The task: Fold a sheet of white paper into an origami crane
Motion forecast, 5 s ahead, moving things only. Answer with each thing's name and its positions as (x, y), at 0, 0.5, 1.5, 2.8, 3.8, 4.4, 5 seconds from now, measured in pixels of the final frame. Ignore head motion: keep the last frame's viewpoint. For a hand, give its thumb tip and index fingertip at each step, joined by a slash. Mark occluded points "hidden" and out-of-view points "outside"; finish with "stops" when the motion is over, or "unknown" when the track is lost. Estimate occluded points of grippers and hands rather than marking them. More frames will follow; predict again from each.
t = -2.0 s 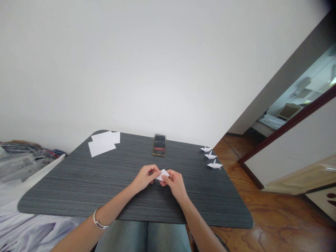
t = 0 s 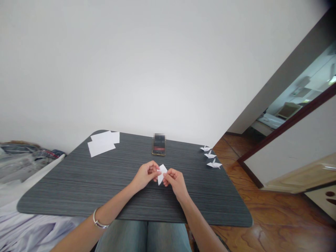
partly folded white origami paper: (162, 174) (161, 173) (161, 169) (157, 168) (161, 170) (165, 171) (166, 166)
left hand: (162, 172)/(159, 170) (161, 170)/(158, 172) (160, 174)/(159, 159) (156, 165)/(156, 158) (159, 169)/(156, 168) (163, 176)/(161, 173) (165, 162)/(166, 163)
right hand: (163, 173)/(165, 178) (159, 176)/(158, 179) (161, 176)/(161, 180) (162, 175)/(159, 175) (168, 170)/(164, 173) (168, 171)/(168, 174) (169, 166)/(170, 168)

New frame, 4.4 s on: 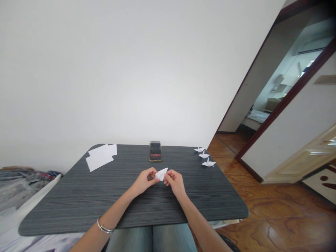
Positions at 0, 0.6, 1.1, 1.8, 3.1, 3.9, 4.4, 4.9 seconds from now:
partly folded white origami paper: (161, 174) (162, 170) (158, 166) (162, 168) (160, 173) (157, 178) (163, 168) (160, 169)
left hand: (160, 180)/(158, 177) (161, 167)/(162, 167) (158, 165)/(158, 162) (161, 168)/(161, 161) (161, 167)/(159, 171) (160, 167)/(158, 176) (163, 175)/(165, 165) (156, 171)/(161, 162)
right hand: (164, 174)/(165, 177) (165, 169)/(166, 171) (160, 171)/(160, 164) (167, 168)/(166, 162) (162, 173)/(163, 172) (159, 174)/(160, 175) (166, 167)/(168, 170) (160, 171)/(163, 174)

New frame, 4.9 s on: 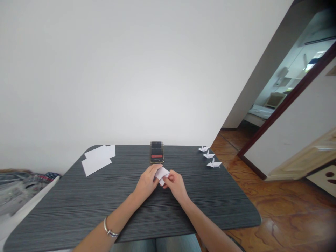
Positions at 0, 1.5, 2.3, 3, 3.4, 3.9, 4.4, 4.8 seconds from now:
right hand: (162, 177)/(166, 180) (164, 173)/(160, 174) (162, 175)/(159, 178) (163, 175)/(160, 174) (169, 172)/(165, 170) (170, 173)/(166, 168) (170, 174)/(166, 169) (166, 177)/(163, 171)

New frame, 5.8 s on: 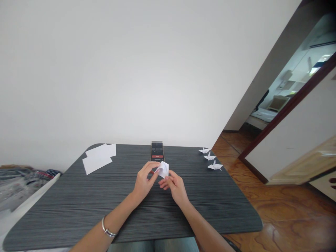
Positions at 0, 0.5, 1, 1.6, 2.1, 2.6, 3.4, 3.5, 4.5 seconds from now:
partly folded white origami paper: (164, 169) (164, 181) (162, 184) (160, 183) (160, 184) (159, 183) (159, 187) (160, 187) (163, 182)
left hand: (158, 171)/(161, 166) (161, 175)/(165, 174) (162, 175)/(165, 175) (161, 174)/(166, 173) (161, 173)/(162, 173) (162, 173)/(163, 173) (163, 174)/(163, 171) (163, 174)/(163, 171) (164, 176)/(166, 175)
right hand: (165, 175)/(162, 173) (170, 173)/(166, 169) (163, 180)/(162, 176) (164, 181)/(164, 174) (162, 183)/(164, 175) (167, 175)/(164, 178) (162, 181)/(161, 179) (162, 181)/(161, 180) (168, 178)/(164, 173)

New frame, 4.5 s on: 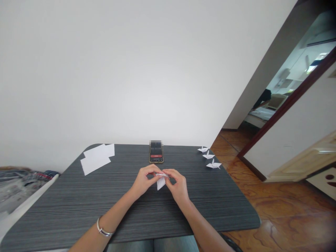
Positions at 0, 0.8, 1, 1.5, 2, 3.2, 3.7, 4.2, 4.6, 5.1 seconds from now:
partly folded white origami paper: (161, 181) (159, 184) (159, 183) (166, 174) (163, 172) stops
left hand: (162, 175)/(164, 175) (161, 178)/(164, 179) (160, 175)/(163, 172) (165, 182)/(163, 165) (159, 171)/(162, 171) (161, 175)/(162, 167) (160, 175)/(162, 168) (160, 173)/(164, 170) stops
right hand: (166, 178)/(162, 172) (165, 179)/(160, 172) (164, 178)/(161, 173) (168, 173)/(170, 171) (167, 174)/(164, 171) (165, 178)/(164, 170) (166, 177)/(164, 169) (166, 177)/(163, 171) (166, 178)/(162, 172) (168, 177)/(164, 169)

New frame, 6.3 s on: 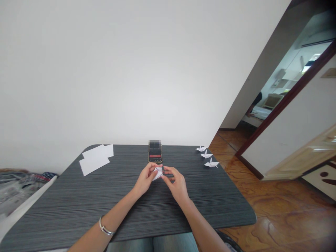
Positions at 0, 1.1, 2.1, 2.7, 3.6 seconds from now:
left hand: (159, 171)/(159, 168) (160, 174)/(163, 171) (162, 174)/(159, 179) (161, 174)/(160, 175) (158, 172)/(159, 173)
right hand: (164, 176)/(163, 168) (165, 175)/(163, 172) (164, 174)/(164, 176) (159, 181)/(162, 183) (166, 172)/(165, 172)

